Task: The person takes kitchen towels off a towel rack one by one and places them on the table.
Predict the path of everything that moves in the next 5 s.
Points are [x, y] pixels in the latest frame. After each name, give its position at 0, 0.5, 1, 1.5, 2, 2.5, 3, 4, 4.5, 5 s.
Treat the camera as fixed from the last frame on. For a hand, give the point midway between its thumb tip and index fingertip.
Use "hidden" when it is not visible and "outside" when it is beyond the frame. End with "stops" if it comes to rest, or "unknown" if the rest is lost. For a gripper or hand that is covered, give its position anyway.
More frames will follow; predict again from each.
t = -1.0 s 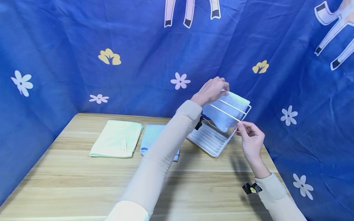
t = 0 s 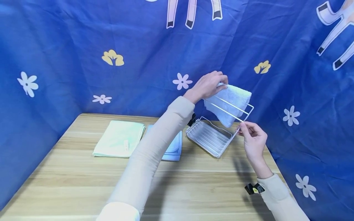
light blue fluffy towel: [228, 103] [229, 99] [229, 92] [227, 84] [215, 84] [199, 91] [182, 103] [165, 142] [162, 164] [166, 179]
left hand: [218, 86] [217, 82] [214, 75] [207, 69] [195, 63] [181, 68] [165, 80] [146, 126] [143, 149] [149, 167]

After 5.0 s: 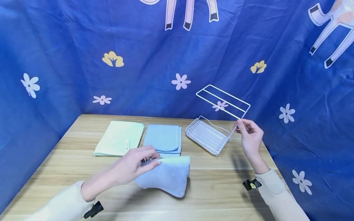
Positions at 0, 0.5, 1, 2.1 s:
light blue fluffy towel: [166, 175] [159, 192] [158, 183] hidden
left hand: [150, 164] [149, 172] [150, 161] unknown

